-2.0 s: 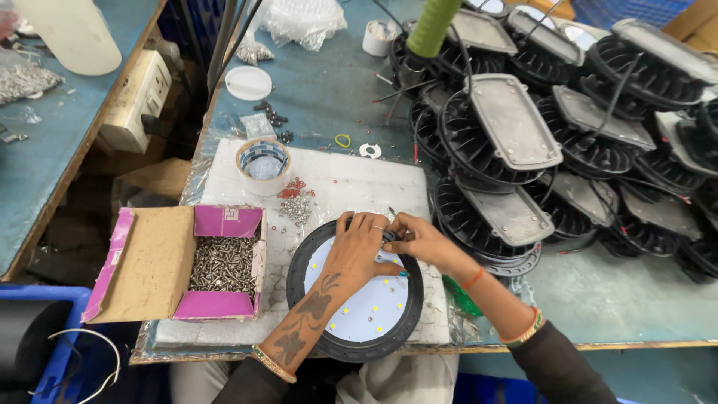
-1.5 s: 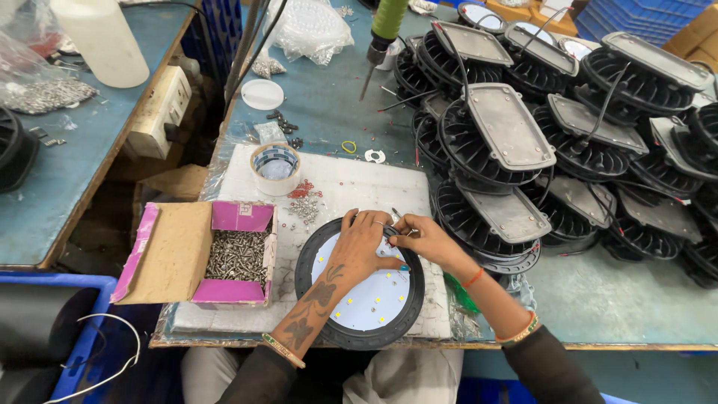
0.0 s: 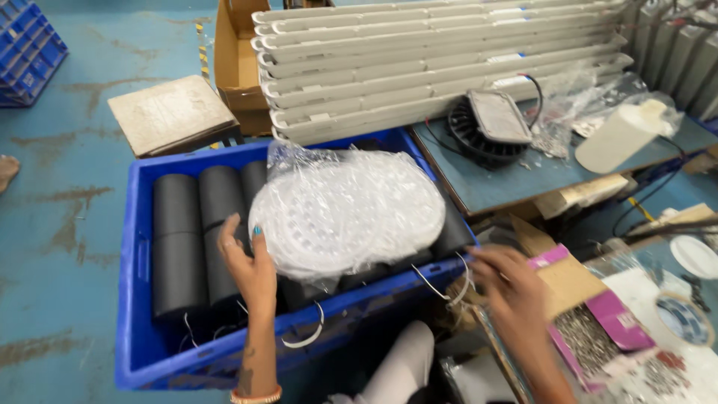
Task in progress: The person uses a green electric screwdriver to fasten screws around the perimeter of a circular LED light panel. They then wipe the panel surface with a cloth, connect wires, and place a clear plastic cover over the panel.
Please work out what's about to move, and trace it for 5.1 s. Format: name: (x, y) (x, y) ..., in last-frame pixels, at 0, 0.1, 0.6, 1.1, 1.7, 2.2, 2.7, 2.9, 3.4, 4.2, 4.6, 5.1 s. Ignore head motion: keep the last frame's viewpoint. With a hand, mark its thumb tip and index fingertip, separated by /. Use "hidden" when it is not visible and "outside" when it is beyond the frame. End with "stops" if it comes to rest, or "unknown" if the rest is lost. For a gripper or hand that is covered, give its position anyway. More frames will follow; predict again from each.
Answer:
clear round plastic lens cover: (325, 219) (325, 219) (364, 225) (665, 365) outside outside outside outside outside outside outside outside
clear plastic bag: (314, 196) (314, 196) (349, 211) (324, 177) (318, 174) (189, 293) (221, 303) (312, 291) hidden hidden hidden hidden
left hand: (258, 230)/(239, 216) (249, 235)/(237, 220) (290, 228)/(274, 209) (320, 236)/(305, 212) (284, 253)/(298, 227) (224, 317)/(219, 322) (287, 296)/(285, 296) (307, 311)/(305, 307) outside outside/(676, 393) (632, 402)/(648, 388) outside
right hand: (477, 262)/(469, 247) (415, 222)/(414, 207) (416, 212)/(414, 208) outside outside unknown

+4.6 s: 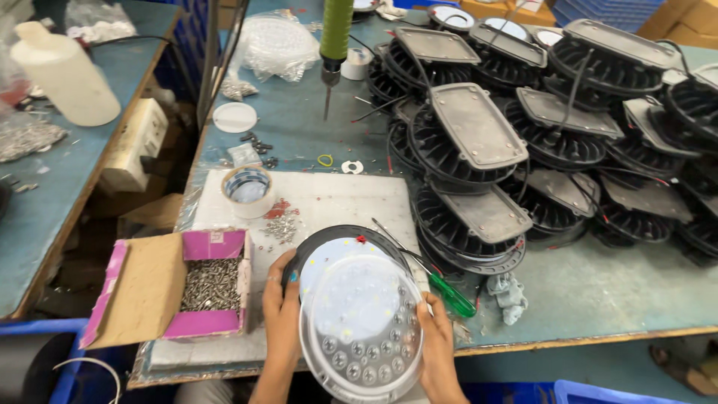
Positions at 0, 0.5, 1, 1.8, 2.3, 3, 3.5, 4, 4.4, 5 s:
clear round plastic lens cover: (361, 329) (392, 301) (302, 292) (291, 288) (164, 337) (162, 311) (170, 320) (174, 324) stops
green-handled screwdriver: (432, 275) (433, 275) (435, 275) (499, 307) (477, 298) stops
grey-blue wiping cloth: (507, 296) (507, 296) (507, 296) (507, 296) (515, 288) (469, 292) (390, 295) (385, 292) (401, 286) (411, 281)
left hand: (296, 278)/(295, 255) (309, 317)/(300, 293) (247, 318)/(234, 295) (232, 310)/(218, 290) (148, 374)/(118, 346) (94, 370)/(75, 357) (102, 385)/(75, 358) (107, 384)/(76, 360) (104, 385)/(80, 377) (102, 387)/(81, 376)
right hand: (422, 303)/(416, 296) (446, 280)/(442, 271) (453, 300)/(453, 282) (504, 300)/(505, 284) (514, 290)/(521, 272) (454, 322)/(441, 306) (420, 311)/(404, 295) (413, 331)/(393, 319) (410, 301)/(398, 288) (424, 311)/(402, 294)

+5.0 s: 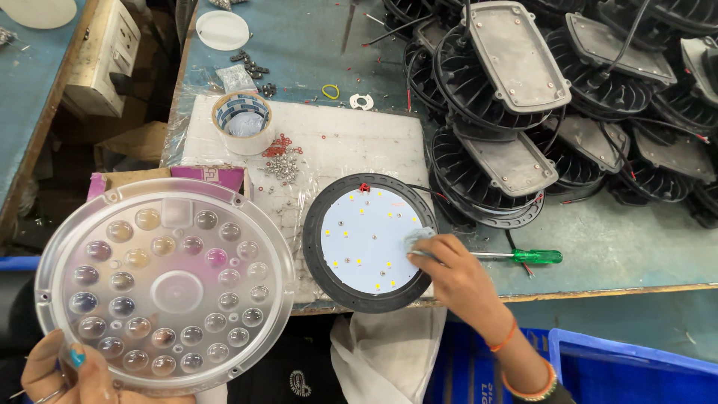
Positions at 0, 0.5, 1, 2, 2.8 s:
clear round plastic lens cover: (167, 285) (167, 287) (181, 287) (370, 278) (364, 250)
round LED panel in black housing: (370, 241) (370, 241) (370, 241) (370, 241) (364, 256)
grey-blue wiping cloth: (420, 239) (421, 234) (425, 249) (482, 249) (482, 249)
left hand: (89, 355)/(64, 345) (90, 353)/(66, 343) (104, 348)/(78, 331) (308, 295)/(302, 271) (314, 246)/(292, 227)
right hand: (433, 270)/(411, 254) (436, 263)/(413, 246) (454, 269)/(432, 254) (417, 259)/(425, 221) (408, 222)/(414, 201)

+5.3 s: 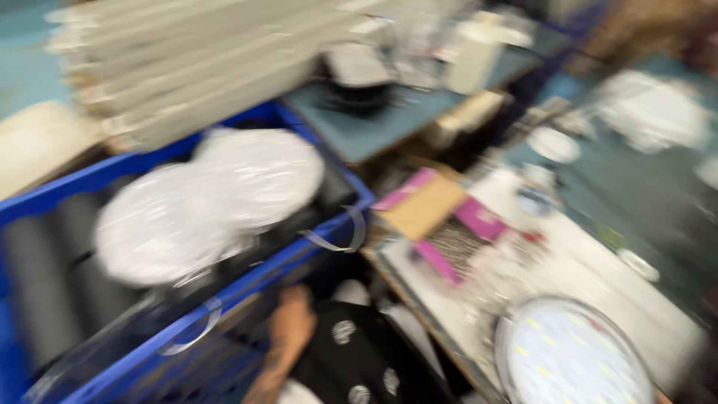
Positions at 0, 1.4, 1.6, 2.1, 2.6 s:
clear round plastic lens cover: (572, 365) (549, 354) (539, 357) (533, 347) (523, 348)
round LED panel in black housing: (572, 368) (548, 357) (537, 359) (531, 349) (522, 349)
left hand: (304, 311)/(302, 296) (545, 340)/(562, 310) (541, 343)/(563, 313) (603, 384)/(631, 357) (594, 382)/(624, 365)
right hand: (624, 374)/(636, 361) (600, 359)/(616, 337) (634, 394)/(644, 378) (620, 392)/(637, 377) (623, 392)/(630, 372)

